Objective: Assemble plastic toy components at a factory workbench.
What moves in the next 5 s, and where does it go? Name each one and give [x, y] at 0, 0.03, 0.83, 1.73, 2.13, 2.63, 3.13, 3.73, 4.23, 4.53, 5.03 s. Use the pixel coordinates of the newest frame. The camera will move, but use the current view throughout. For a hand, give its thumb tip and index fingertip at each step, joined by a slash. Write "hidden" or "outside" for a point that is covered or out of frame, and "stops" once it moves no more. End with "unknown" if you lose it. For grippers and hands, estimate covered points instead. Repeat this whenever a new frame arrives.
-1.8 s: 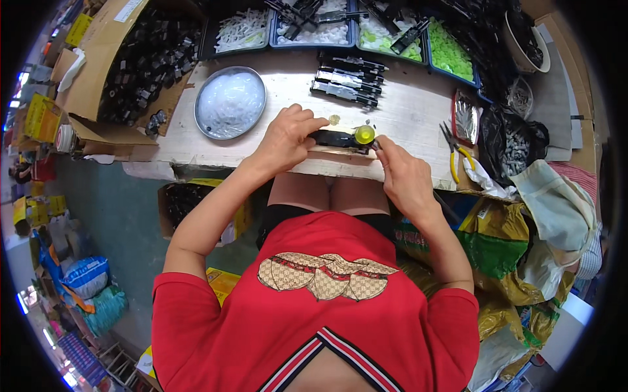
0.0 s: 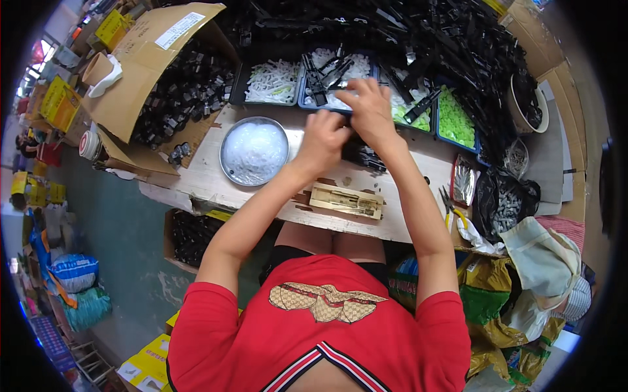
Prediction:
assembled black toy mechanism: [355, 143] [354, 141] [368, 133] stops
black plastic housing half: [339, 86] [337, 85] [355, 190] [343, 201] stops
small black and silver block: hidden hidden [178, 150] [185, 150] [321, 191] stops
left hand: [337, 137]/[345, 132] [330, 137]/[337, 131] [205, 136]/[186, 136] [202, 153]/[202, 155] [324, 189]/[327, 181] [321, 194]/[322, 187] [322, 201]/[332, 191] [325, 192]/[321, 186] [339, 105]/[335, 98] [337, 96]/[335, 93] [341, 87]/[338, 86]
right hand: [357, 109]/[343, 99] [345, 103]/[330, 95] [354, 189]/[354, 181] [344, 202]/[340, 191] [347, 200]/[345, 191] [344, 202]/[343, 193] [346, 202]/[344, 193] [347, 200]/[344, 191] [465, 177]/[468, 175] [465, 175]/[465, 174] [470, 174]/[470, 171]

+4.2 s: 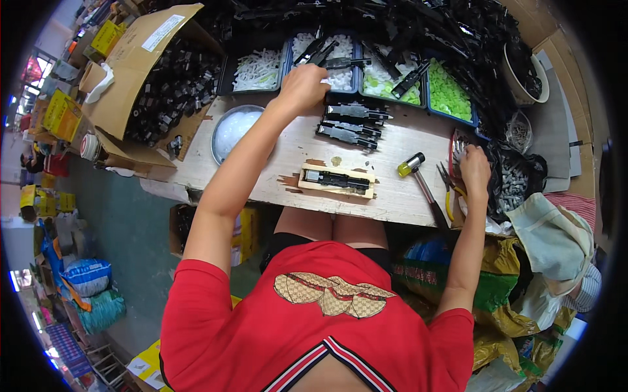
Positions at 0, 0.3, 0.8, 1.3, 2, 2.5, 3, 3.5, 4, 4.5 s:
small white plastic piece: hidden hidden [326, 67] [337, 117] [335, 176] [333, 177] [328, 168] [319, 172] hidden hidden
left hand: [326, 86]/[322, 80] [324, 78]/[323, 76] [327, 69]/[324, 69] [332, 115]/[337, 117] [336, 178]/[335, 157] [334, 179]/[333, 157] [325, 175]/[330, 163] [318, 171]/[319, 163] [326, 177]/[320, 168] [375, 84]/[376, 83]
right hand: [466, 155]/[469, 153] [466, 152]/[465, 151] [471, 151]/[470, 148] [418, 144]/[416, 138] [344, 162]/[340, 157] [337, 173]/[334, 170] [335, 172]/[335, 167] [332, 175]/[332, 174] [373, 161]/[375, 159] [469, 154]/[467, 154]

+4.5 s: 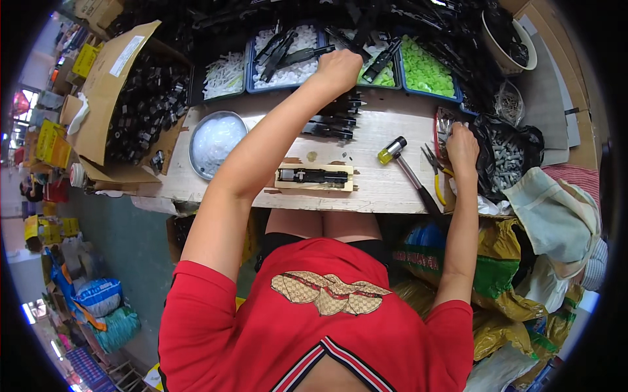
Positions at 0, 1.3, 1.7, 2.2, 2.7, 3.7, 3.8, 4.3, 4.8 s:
small pale plastic piece: hidden [333, 170] [321, 166] hidden hidden hidden hidden hidden hidden
small green plastic piece: hidden hidden hidden hidden hidden hidden hidden [388, 106] [342, 163]
left hand: [346, 72]/[347, 70] [327, 172]/[328, 166] [313, 170]/[317, 165] [302, 181]/[302, 165] [308, 181]/[306, 169] [408, 74]/[411, 74] [408, 71]/[411, 71] [395, 108]/[398, 104] [336, 170]/[341, 162]
right hand: [457, 133]/[455, 133] [337, 155]/[337, 145] [328, 167]/[320, 159] [321, 179]/[319, 173] [323, 183]/[318, 176] [439, 126]/[441, 121] [443, 127]/[439, 126] [452, 139]/[447, 134] [443, 138]/[440, 134]

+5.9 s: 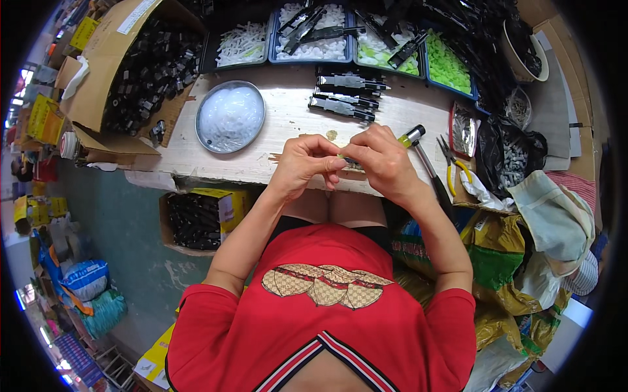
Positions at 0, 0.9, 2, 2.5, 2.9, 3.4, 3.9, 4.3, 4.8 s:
small green plastic piece: [342, 157] [329, 152] hidden [327, 154] stops
thin white plastic pin: hidden hidden hidden hidden [234, 34] [223, 82] [244, 95] [262, 107] [310, 128]
small gray plastic tube: hidden hidden hidden hidden hidden [511, 152] [503, 147] [426, 132] [336, 137]
left hand: [341, 161]/[341, 155] [327, 159]/[325, 153] [339, 163]/[338, 155] [228, 55]/[232, 53] [239, 38]/[237, 35] [222, 80]/[222, 74] [255, 97]/[257, 98] [262, 110]/[263, 102] [308, 132]/[309, 124]
right hand: [357, 157]/[346, 150] [342, 159]/[343, 159] [517, 161]/[520, 157] [502, 172]/[504, 165] [503, 164]/[505, 162] [508, 154]/[512, 151] [506, 149]/[510, 142] [428, 140]/[429, 128] [345, 148]/[345, 135]

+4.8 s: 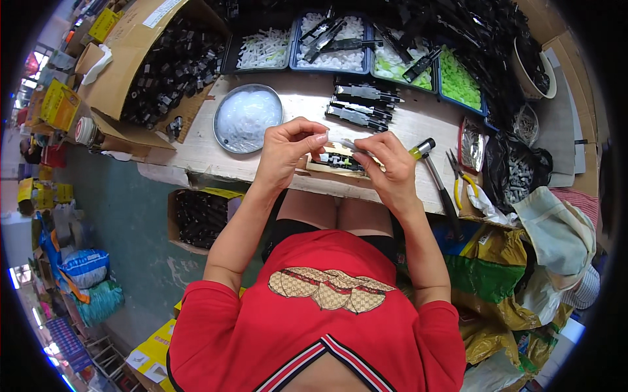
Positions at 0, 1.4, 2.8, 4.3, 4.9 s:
black plastic housing cover: [421, 65] [421, 65] [421, 65] [332, 158] [350, 163]
small gray plastic tube: [350, 145] [367, 166] [360, 171] hidden hidden
left hand: [324, 138]/[325, 131] [345, 169]/[345, 157] [342, 172]/[340, 170] [322, 168]/[328, 146] [319, 168]/[348, 160]
right hand: [359, 156]/[359, 144] [377, 171]/[376, 165] [424, 91]/[417, 81] [336, 167]/[333, 150] [429, 168]/[433, 158]

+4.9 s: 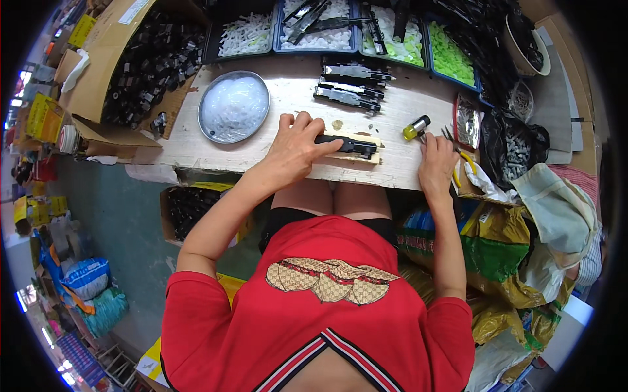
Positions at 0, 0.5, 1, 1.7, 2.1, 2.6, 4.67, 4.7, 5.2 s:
yellow-faced mallet: [428, 147] [392, 156] [385, 158] [358, 138] [344, 141] [438, 160] stops
left hand: [311, 153]/[340, 143] [308, 148]/[342, 143] [313, 146]/[343, 144] [314, 150]/[325, 121] [340, 181]/[350, 165] [324, 149]/[339, 137] [181, 129]/[174, 116] [182, 128]/[175, 115] [191, 124]/[190, 115]
right hand: [424, 147]/[428, 136] [385, 159]/[387, 141] [372, 153]/[379, 147] [343, 131]/[351, 131] [327, 137]/[336, 133] [431, 144]/[435, 135] [325, 161]/[322, 129] [322, 162]/[320, 128] [315, 166]/[314, 127]

